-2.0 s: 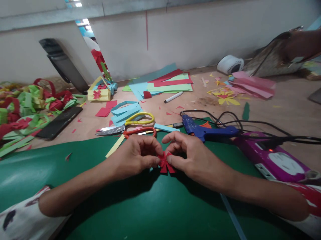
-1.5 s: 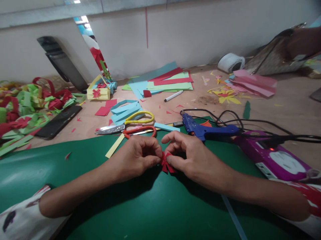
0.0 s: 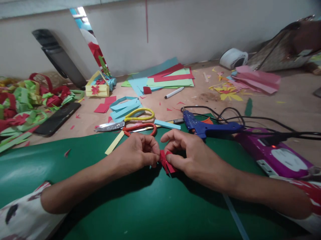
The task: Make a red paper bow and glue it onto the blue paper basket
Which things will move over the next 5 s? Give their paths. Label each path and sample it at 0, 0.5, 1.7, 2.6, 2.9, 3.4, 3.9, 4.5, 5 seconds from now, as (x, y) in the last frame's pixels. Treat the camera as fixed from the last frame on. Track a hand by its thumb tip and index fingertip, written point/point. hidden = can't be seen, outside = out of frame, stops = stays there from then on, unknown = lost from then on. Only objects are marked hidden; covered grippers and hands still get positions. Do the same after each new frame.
red paper bow: (166, 162) (165, 157) (163, 160) (162, 159) (161, 159) (160, 159) (159, 157) (160, 155) (161, 153)
left hand: (161, 162)/(159, 157) (164, 154)/(160, 165) (162, 152)/(158, 166) (160, 153)/(160, 164) (161, 152)/(159, 163) (159, 153)/(159, 164) (159, 150)/(159, 162) (162, 150)/(160, 159) (162, 149)/(161, 155)
right hand: (167, 155)/(161, 146) (169, 151)/(164, 142) (169, 149)/(166, 155) (169, 149)/(165, 156) (171, 149)/(166, 157) (172, 153)/(163, 155) (170, 154)/(164, 153) (173, 152)/(164, 151) (178, 148)/(165, 149)

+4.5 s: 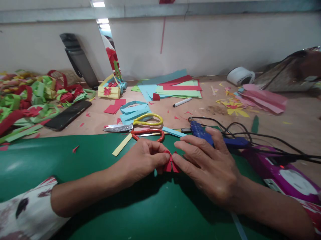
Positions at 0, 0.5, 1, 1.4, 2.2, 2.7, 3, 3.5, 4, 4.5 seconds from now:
red paper bow: (170, 163) (171, 161) (177, 165) (177, 165) (176, 166) (176, 164) (175, 164) (177, 163) (178, 162) (177, 158)
left hand: (172, 158)/(170, 166) (172, 156)/(171, 162) (177, 159)/(176, 167) (182, 161)/(175, 167) (182, 169)/(176, 172) (182, 169)/(177, 171) (180, 168)/(177, 172) (182, 166)/(174, 169) (181, 164)/(174, 165) (181, 161)/(174, 162)
right hand: (184, 161)/(174, 159) (190, 157)/(177, 156) (178, 157)/(172, 144) (179, 157)/(174, 141) (178, 159)/(173, 144) (179, 158)/(173, 143) (178, 158)/(171, 143) (180, 145)/(173, 133) (177, 152)/(173, 136) (179, 153)/(175, 135)

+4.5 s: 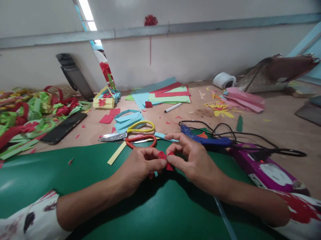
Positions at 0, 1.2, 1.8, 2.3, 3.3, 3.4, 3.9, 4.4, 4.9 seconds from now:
left hand: (170, 163)/(164, 165) (172, 160)/(164, 168) (172, 162)/(165, 167) (161, 151)/(157, 161) (162, 160)/(167, 161) (162, 159)/(166, 162) (163, 160)/(164, 167) (146, 136)/(144, 150) (157, 146)/(160, 159)
right hand: (168, 156)/(163, 140) (168, 160)/(161, 142) (167, 153)/(163, 139) (171, 149)/(171, 137) (173, 152)/(170, 139) (172, 152)/(169, 139) (169, 154)/(166, 141) (172, 152)/(170, 139) (173, 150)/(172, 138)

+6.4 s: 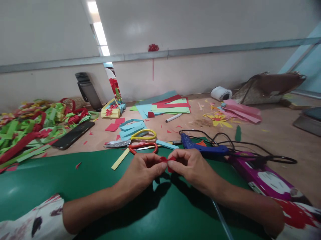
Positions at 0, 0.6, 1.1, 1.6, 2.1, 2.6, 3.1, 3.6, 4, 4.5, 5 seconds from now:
red paper bow: (167, 164) (165, 165) (167, 161) (166, 164) (165, 164) (167, 169) (166, 168) (171, 164) (176, 154) stops
left hand: (172, 164)/(167, 169) (167, 159)/(163, 167) (167, 157)/(161, 168) (170, 160)/(158, 169) (170, 162)/(157, 171) (172, 168)/(163, 174) (169, 163)/(160, 172) (166, 155)/(159, 166) (157, 141)/(154, 154) (186, 214)/(182, 174) (173, 183)/(171, 163)
right hand: (168, 163)/(169, 169) (166, 162)/(167, 171) (166, 160)/(170, 170) (171, 150)/(169, 166) (168, 152)/(170, 164) (165, 159)/(166, 166) (180, 139)/(184, 158) (172, 152)/(172, 145) (178, 143)/(180, 137) (176, 145)/(179, 137) (180, 144)/(182, 135)

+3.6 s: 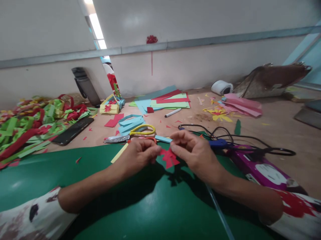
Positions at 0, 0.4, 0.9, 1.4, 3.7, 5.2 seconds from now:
red paper bow: (170, 157) (175, 148) (175, 149) (177, 148) (161, 167) (161, 167)
blue paper basket: (131, 123) (131, 123) (131, 123) (131, 123) (127, 123) (152, 147)
light blue paper strip: (164, 139) (164, 139) (164, 139) (167, 134) (170, 138) hidden
left hand: (164, 149)/(157, 160) (155, 135)/(152, 148) (183, 204)/(181, 167) (171, 176)/(170, 157) (145, 132)/(143, 133) (146, 152)/(155, 133)
right hand: (170, 146)/(170, 139) (176, 137)/(179, 131) (174, 139)/(177, 131) (178, 137)/(180, 129) (128, 109)/(130, 108) (157, 120)/(156, 118)

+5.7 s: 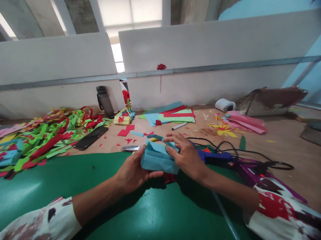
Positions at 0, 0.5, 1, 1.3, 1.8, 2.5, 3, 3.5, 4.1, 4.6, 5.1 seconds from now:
blue paper basket: (160, 157) (159, 161) (157, 159) (158, 158) (160, 158) (158, 164) (159, 165) (157, 161) (158, 158) (159, 163) (159, 162)
left hand: (146, 145)/(158, 145) (153, 154)/(162, 153) (154, 154)/(163, 153) (151, 158)/(163, 159) (154, 168)/(162, 162) (158, 180)/(156, 178) (154, 177)/(154, 176) (154, 182)/(155, 169) (154, 178)/(163, 162) (157, 184)/(162, 172) (154, 173)/(155, 174)
right hand: (167, 145)/(162, 143) (167, 155)/(162, 157) (162, 166)/(160, 163) (165, 160)/(161, 164) (161, 166)/(160, 172) (165, 174)/(160, 178) (160, 176)/(159, 177) (165, 170)/(158, 176) (156, 173)/(153, 177) (157, 176)/(157, 180) (159, 173)/(158, 179)

